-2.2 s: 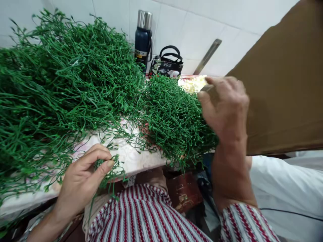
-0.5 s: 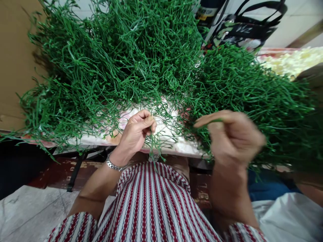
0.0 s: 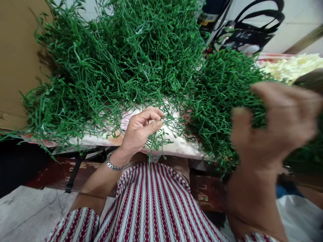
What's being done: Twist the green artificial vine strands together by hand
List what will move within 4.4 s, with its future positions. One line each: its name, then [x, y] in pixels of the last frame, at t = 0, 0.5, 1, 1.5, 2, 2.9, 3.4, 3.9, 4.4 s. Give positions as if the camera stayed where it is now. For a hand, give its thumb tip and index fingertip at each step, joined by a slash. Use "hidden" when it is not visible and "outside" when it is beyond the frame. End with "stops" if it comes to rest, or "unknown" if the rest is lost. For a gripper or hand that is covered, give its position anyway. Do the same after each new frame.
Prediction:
bunch of green artificial vine strands: [156, 140] [149, 137] [137, 135] stops
green artificial vine sprig: hidden [160, 135] [164, 140] [165, 149] [156, 182] [153, 161] [153, 166] [153, 148] [152, 180]
left hand: [165, 122]/[160, 125] [158, 140]/[159, 136] [152, 141]/[152, 144] [155, 147]/[155, 152] [141, 167]/[140, 176] [146, 151]/[147, 158] [141, 156]/[142, 162] [153, 138]/[155, 141] [141, 166]/[141, 175]
right hand: [225, 121]/[253, 87] [161, 137]/[160, 137] [159, 143]/[158, 142] [161, 146]/[159, 146] [160, 174]/[165, 176] [159, 152]/[155, 153] [162, 161]/[167, 167] [155, 144]/[151, 134] [162, 169]/[163, 175]

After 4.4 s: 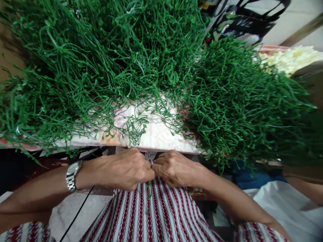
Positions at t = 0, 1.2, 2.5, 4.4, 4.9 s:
bunch of green artificial vine strands: [135, 128] [135, 128] [135, 128] [140, 139] [131, 132]
green artificial vine sprig: [150, 183] [146, 153] [149, 173] [162, 175] hidden
left hand: [138, 168]/[138, 178] [151, 140]/[148, 145] [150, 171]/[140, 175] [131, 109]/[125, 127] [125, 108]/[125, 122]
right hand: [160, 170]/[162, 176] [148, 148]/[160, 153] [153, 173]/[162, 175] [153, 169]/[152, 176] unknown

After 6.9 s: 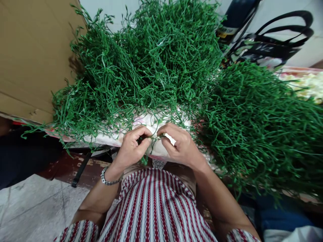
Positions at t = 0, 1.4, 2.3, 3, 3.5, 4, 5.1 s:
bunch of green artificial vine strands: [150, 141] [163, 146] [160, 158] [157, 160] [157, 153] [156, 153] [142, 159]
left hand: [149, 139]/[151, 140] [162, 144]/[164, 147] [160, 159]/[157, 165] [158, 157]/[155, 161] [159, 156]/[155, 158] [154, 150]/[152, 152] [146, 148]/[144, 150]
right hand: [165, 137]/[158, 136] [159, 150]/[157, 144] [167, 166]/[172, 173] [164, 161]/[164, 163] [162, 155]/[163, 154] [160, 154]/[160, 152] [179, 161]/[179, 173]

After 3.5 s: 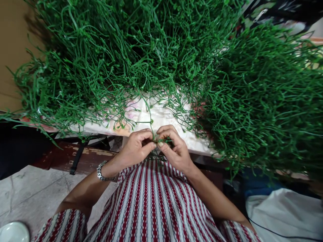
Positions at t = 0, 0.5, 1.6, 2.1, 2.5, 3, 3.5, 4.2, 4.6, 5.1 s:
bunch of green artificial vine strands: [154, 141] [153, 140] [136, 149] [157, 138] [160, 138] [164, 155] [158, 142] [172, 136] [169, 135] [164, 140]
left hand: [156, 143]/[152, 146] [151, 138]/[149, 140] [141, 136]/[139, 139] [167, 142]/[166, 137] [163, 139]/[161, 145] [155, 159]/[152, 161] [165, 140]/[166, 142] [174, 124]/[179, 125] [176, 117]/[181, 125] [170, 135]/[168, 136]
right hand: [160, 143]/[161, 142] [158, 142]/[157, 140] [180, 149]/[179, 161] [170, 140]/[166, 151] [165, 142]/[161, 142] [167, 162]/[168, 167] [163, 147]/[166, 153] [281, 116]/[275, 102] [167, 137]/[164, 123] [165, 141]/[167, 142]

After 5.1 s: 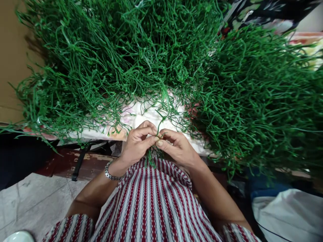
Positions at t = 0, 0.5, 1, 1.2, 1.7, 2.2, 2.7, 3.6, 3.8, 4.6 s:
bunch of green artificial vine strands: [155, 143] [154, 150] [153, 148] [154, 145] [154, 144] [150, 144] [162, 141] [158, 153] [156, 153] [158, 157]
left hand: [160, 138]/[158, 138] [157, 140]/[153, 144] [157, 136]/[153, 138] [161, 135]/[156, 138] [155, 135]/[150, 143] [151, 131]/[148, 137] [161, 144]/[162, 135] [151, 150]/[152, 156] [151, 152]/[149, 156] [152, 153]/[154, 159]
right hand: [156, 143]/[158, 145] [158, 147]/[161, 151] [164, 140]/[161, 143] [157, 143]/[157, 145] [158, 159]/[160, 162] [168, 138]/[164, 141] [158, 144]/[158, 145] [161, 153]/[159, 157] [159, 152]/[160, 157] [156, 157]/[165, 162]

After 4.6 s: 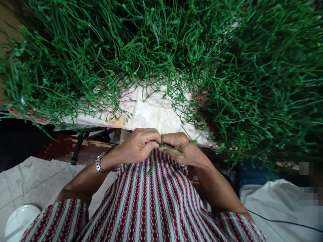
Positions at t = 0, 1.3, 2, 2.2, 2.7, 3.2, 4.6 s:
bunch of green artificial vine strands: [161, 147] [154, 141] [155, 141] [157, 139] [158, 137] [143, 142] [163, 137]
left hand: [155, 143]/[157, 148] [159, 131]/[154, 132] [156, 128]/[151, 128] [158, 128]/[155, 132] [157, 129]/[154, 132] [150, 118]/[144, 123] [159, 130]/[157, 133]
right hand: [159, 147]/[168, 153] [154, 137]/[157, 139] [164, 132]/[163, 139] [159, 131]/[158, 135] [151, 141]/[150, 141] [149, 151]/[149, 156] [159, 135]/[158, 145]

